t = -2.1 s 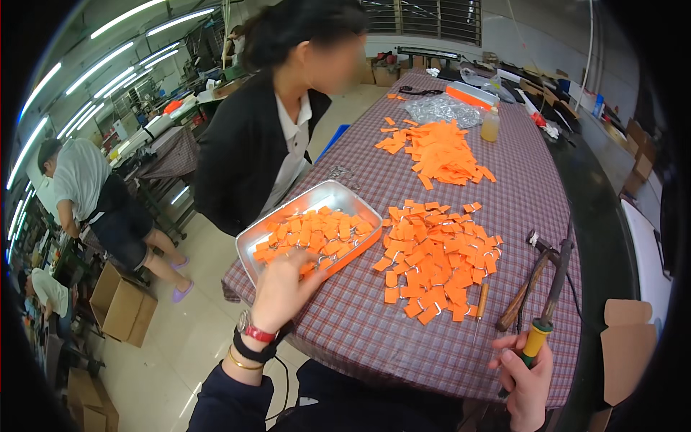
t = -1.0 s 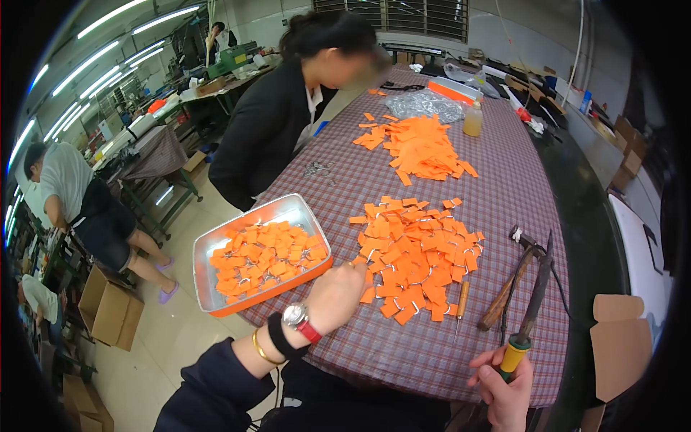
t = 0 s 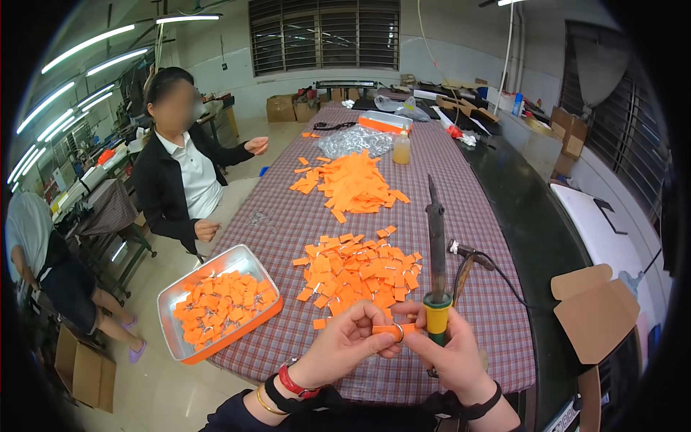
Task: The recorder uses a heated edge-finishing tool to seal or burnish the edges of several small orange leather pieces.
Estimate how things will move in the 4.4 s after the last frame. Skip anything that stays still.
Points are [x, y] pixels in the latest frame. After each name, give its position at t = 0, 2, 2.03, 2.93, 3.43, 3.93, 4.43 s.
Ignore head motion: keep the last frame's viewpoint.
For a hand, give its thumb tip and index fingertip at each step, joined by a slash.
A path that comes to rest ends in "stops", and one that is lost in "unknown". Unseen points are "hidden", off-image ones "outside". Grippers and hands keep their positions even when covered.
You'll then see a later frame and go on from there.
soldering iron with yellow-green handle: [438, 292] [463, 309] [463, 309] [476, 299] [469, 299] stops
orange leather tab with metal ring: [393, 332] [404, 351] [404, 351] [405, 353] [405, 349] [406, 355] [408, 350]
left hand: [390, 338]/[386, 329] [390, 353]/[397, 343] [390, 353]/[397, 343] [395, 359]/[401, 348] [395, 358]/[398, 347] [391, 367]/[394, 354] [396, 360]/[400, 346]
right hand: [408, 341]/[415, 316] [410, 355]/[429, 338] [410, 354]/[430, 338] [420, 351]/[448, 332] [413, 352]/[440, 330] stops

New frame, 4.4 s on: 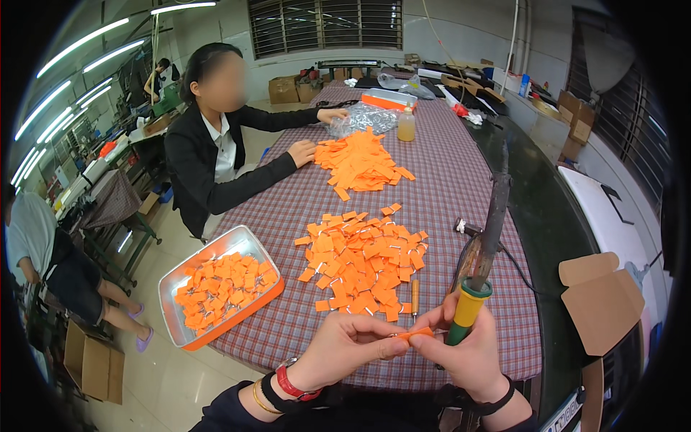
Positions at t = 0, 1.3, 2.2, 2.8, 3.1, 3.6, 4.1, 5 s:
soldering iron with yellow-green handle: [477, 281] [428, 345] [474, 274] [461, 280] [442, 250] [445, 256] [456, 271] [457, 279]
orange leather tab with metal ring: [412, 335] [357, 299] [403, 328] [395, 327] [387, 298] [387, 313] [388, 323] [385, 319]
left hand: [400, 346]/[405, 330] [350, 305]/[356, 289] [391, 333]/[397, 325] [393, 332]/[400, 325] [379, 308]/[386, 304] [382, 322]/[385, 313] [386, 329]/[389, 323] [386, 326]/[388, 316]
right hand: [418, 338]/[444, 314] [430, 373]/[445, 366] [419, 326]/[442, 309] [410, 331]/[436, 315] [395, 304]/[419, 285] [397, 319]/[423, 294] [401, 327]/[426, 306] [399, 326]/[424, 305]

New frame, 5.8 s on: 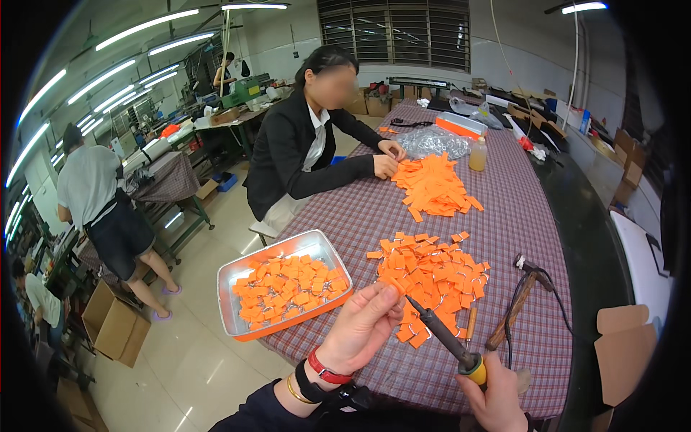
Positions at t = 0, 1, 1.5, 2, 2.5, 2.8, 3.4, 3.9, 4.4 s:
soldering iron with yellow-green handle: [462, 355] [508, 347] [499, 366] [500, 367] [537, 347] [539, 348] [528, 361] [507, 320] [512, 320]
orange leather tab with metal ring: [393, 287] [402, 303] [415, 327] [415, 335] [389, 311] hidden hidden hidden hidden
orange leather tab with metal ring: hidden hidden hidden hidden hidden hidden [424, 306] [471, 358] [460, 348]
left hand: [383, 289]/[398, 297] [402, 311]/[404, 298] [404, 333]/[416, 319] [407, 340]/[422, 326] [395, 317]/[398, 311] [301, 280]/[293, 266] [415, 327]/[412, 314] [463, 369]/[460, 354] [446, 355]/[454, 342]
right hand: [464, 379]/[478, 371] [513, 366]/[527, 357] [506, 383]/[523, 372] [517, 385]/[531, 368] [527, 372]/[536, 368] [526, 375]/[532, 372] [516, 384]/[522, 381] [469, 361]/[486, 344] [462, 352]/[481, 344]

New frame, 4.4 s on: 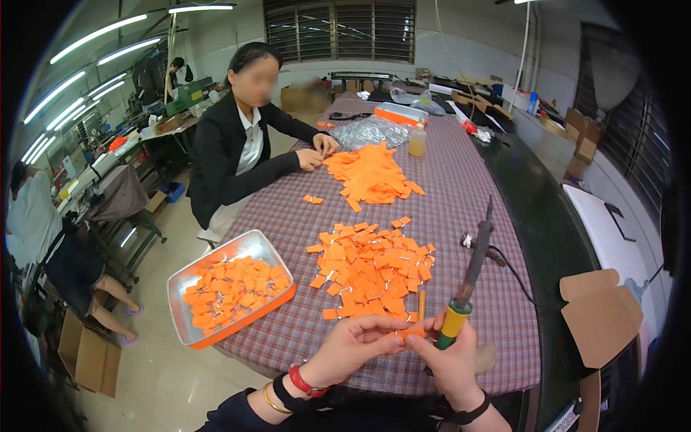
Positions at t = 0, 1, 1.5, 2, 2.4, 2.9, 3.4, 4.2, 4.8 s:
soldering iron with yellow-green handle: [462, 299] [471, 322] [473, 310] [478, 311] [478, 310] [478, 308] [479, 307] [422, 358] [443, 354]
orange leather tab with metal ring: [411, 333] [411, 345] [409, 340] [411, 341] [413, 342] [412, 339] [411, 340] [357, 308] [368, 301]
left hand: [397, 341]/[404, 327] [400, 351]/[397, 339] [399, 350]/[404, 341] [401, 351]/[405, 338] [398, 352]/[404, 339] [399, 349]/[405, 337] [398, 349]/[400, 339] [352, 317]/[359, 300] [356, 311]/[359, 301]
right hand: [414, 336]/[433, 326] [413, 346]/[439, 338] [418, 342]/[443, 334] [416, 346]/[445, 335] [416, 347]/[446, 334] [414, 345]/[446, 331] [419, 343]/[444, 332] [420, 381]/[431, 372] [433, 375]/[440, 370]

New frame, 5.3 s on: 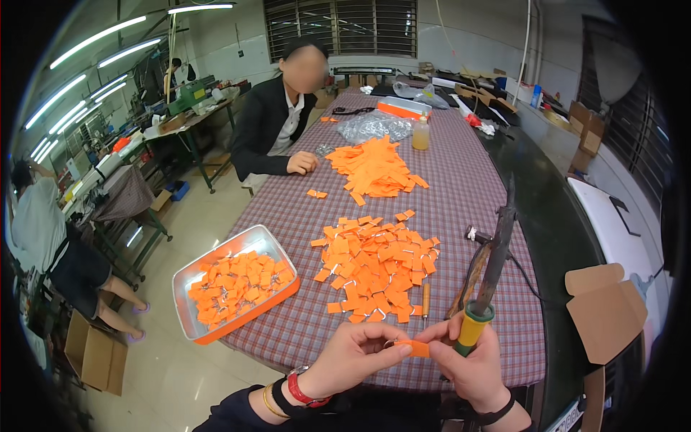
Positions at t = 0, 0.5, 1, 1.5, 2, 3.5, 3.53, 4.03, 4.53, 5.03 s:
soldering iron with yellow-green handle: [482, 305] [475, 314] [474, 304] [467, 307] [464, 305] [438, 330] [434, 333] [417, 348] [427, 347] [455, 361]
orange leather tab with metal ring: [415, 348] [408, 349] [406, 353] [401, 345] [400, 343] [340, 286] [336, 285] [341, 284] [332, 280] [352, 334]
left hand: [405, 350]/[411, 340] [403, 357]/[405, 348] [402, 366]/[407, 353] [401, 355]/[402, 345] [402, 353]/[402, 340] [330, 288]/[340, 291] [327, 286]/[338, 291] [331, 290]/[343, 281] [338, 290]/[342, 282] [349, 340]/[352, 328]
right hand: [432, 346]/[453, 339] [419, 354]/[448, 348] [419, 354]/[448, 334] [418, 345]/[435, 334] [416, 344]/[435, 331] [425, 349]/[433, 344] [425, 355]/[434, 350] [419, 371]/[434, 365] [429, 369]/[441, 362] [466, 376]/[478, 362]

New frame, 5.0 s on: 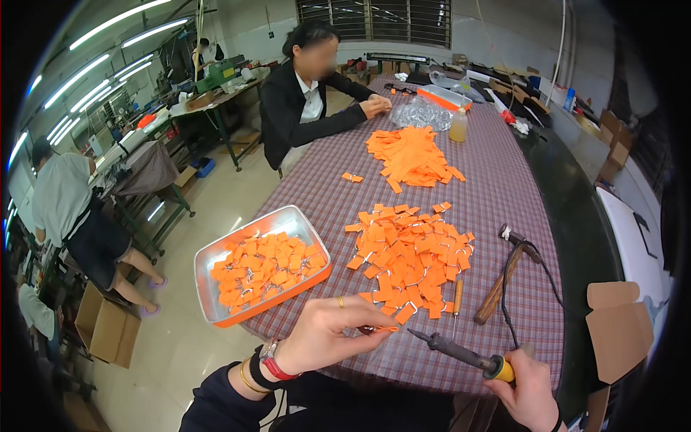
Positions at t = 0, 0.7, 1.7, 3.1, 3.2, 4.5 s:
soldering iron with yellow-green handle: [483, 363] [475, 367] [490, 309] [500, 302] [497, 298] [516, 295]
orange leather tab with metal ring: [388, 328] [386, 341] [435, 357] hidden hidden hidden
orange leather tab with metal ring: hidden hidden hidden [403, 296] [413, 303] [443, 325]
left hand: [383, 334]/[388, 322] [382, 344]/[390, 331] [431, 355]/[438, 331] [397, 306]/[396, 294] [408, 312]/[406, 300] [432, 331]/[423, 321]
right hand: [491, 380]/[505, 366] [490, 383]/[503, 366] [452, 351]/[463, 338] [459, 342]/[476, 325] [455, 339]/[473, 319] [461, 323]/[482, 322]

